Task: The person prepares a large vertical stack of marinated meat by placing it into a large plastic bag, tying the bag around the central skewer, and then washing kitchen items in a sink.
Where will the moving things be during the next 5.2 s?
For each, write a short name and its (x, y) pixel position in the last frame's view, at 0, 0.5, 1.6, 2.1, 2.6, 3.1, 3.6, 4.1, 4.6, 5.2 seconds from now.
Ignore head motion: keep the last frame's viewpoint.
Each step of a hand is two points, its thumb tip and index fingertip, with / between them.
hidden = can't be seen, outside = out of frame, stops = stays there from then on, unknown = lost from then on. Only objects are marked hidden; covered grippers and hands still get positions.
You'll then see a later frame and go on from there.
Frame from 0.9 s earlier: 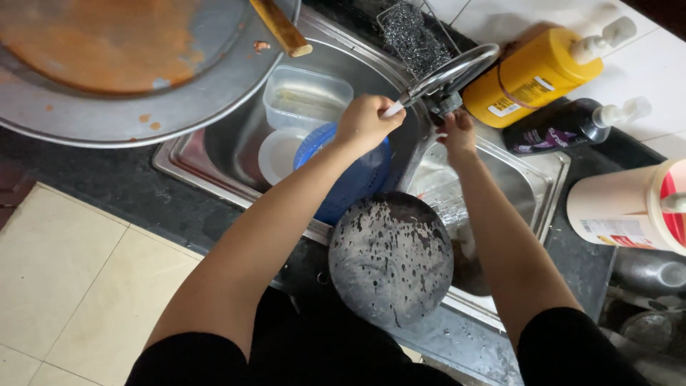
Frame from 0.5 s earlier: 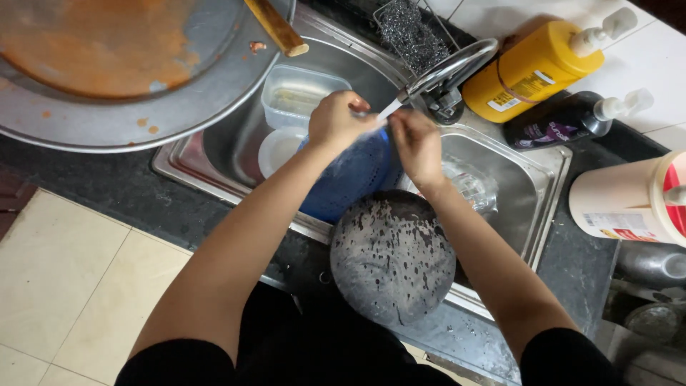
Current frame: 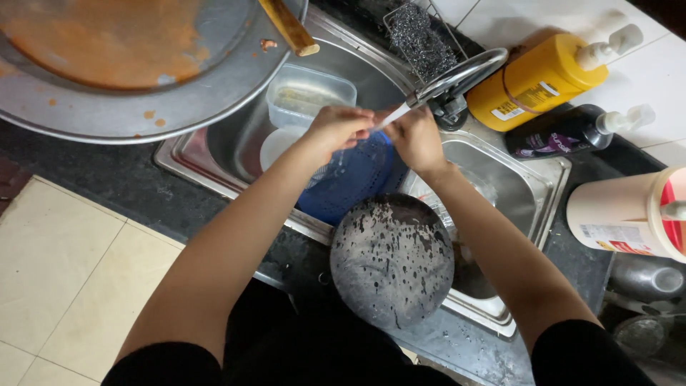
left hand: (372, 126)/(374, 125) (360, 116)/(367, 105) (364, 122)/(364, 116) (374, 113)/(367, 103) (378, 121)/(373, 107) (375, 128)/(368, 121) (373, 120)/(376, 120) (374, 104)/(371, 101) (372, 110)/(361, 99) (367, 91)/(362, 92)
right hand: (382, 126)/(379, 118) (367, 111)/(364, 119) (372, 119)/(369, 117) (382, 121)/(383, 114) (385, 115)/(393, 106) (378, 122)/(388, 108) (378, 114)/(388, 102) (387, 113)/(384, 102) (385, 116)/(380, 110) (378, 99)/(373, 97)

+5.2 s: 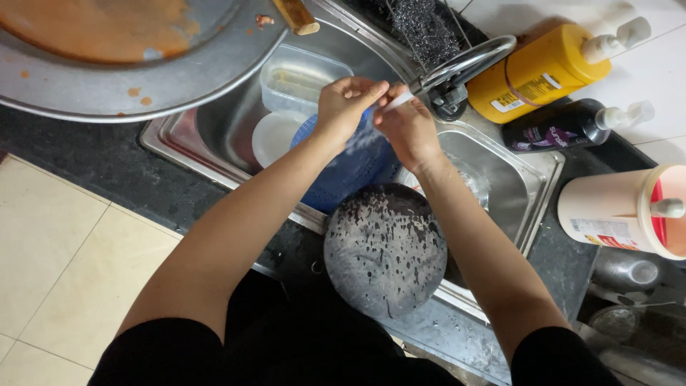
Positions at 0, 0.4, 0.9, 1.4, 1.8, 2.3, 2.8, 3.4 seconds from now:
chrome faucet handle: (456, 95) (456, 95) (456, 95) (446, 82) (435, 83) (402, 80) hidden hidden
left hand: (383, 87)/(377, 88) (381, 89)/(379, 88) (406, 92)/(407, 94) (378, 102)/(371, 93) (336, 111)/(328, 108) (286, 158)/(238, 141) (69, 318)/(46, 329) outside
right hand: (394, 97)/(389, 95) (390, 99)/(393, 92) (422, 105)/(414, 104) (452, 102)/(451, 94) (437, 93)/(431, 102) (290, 170)/(306, 123) (235, 184)/(233, 169) outside

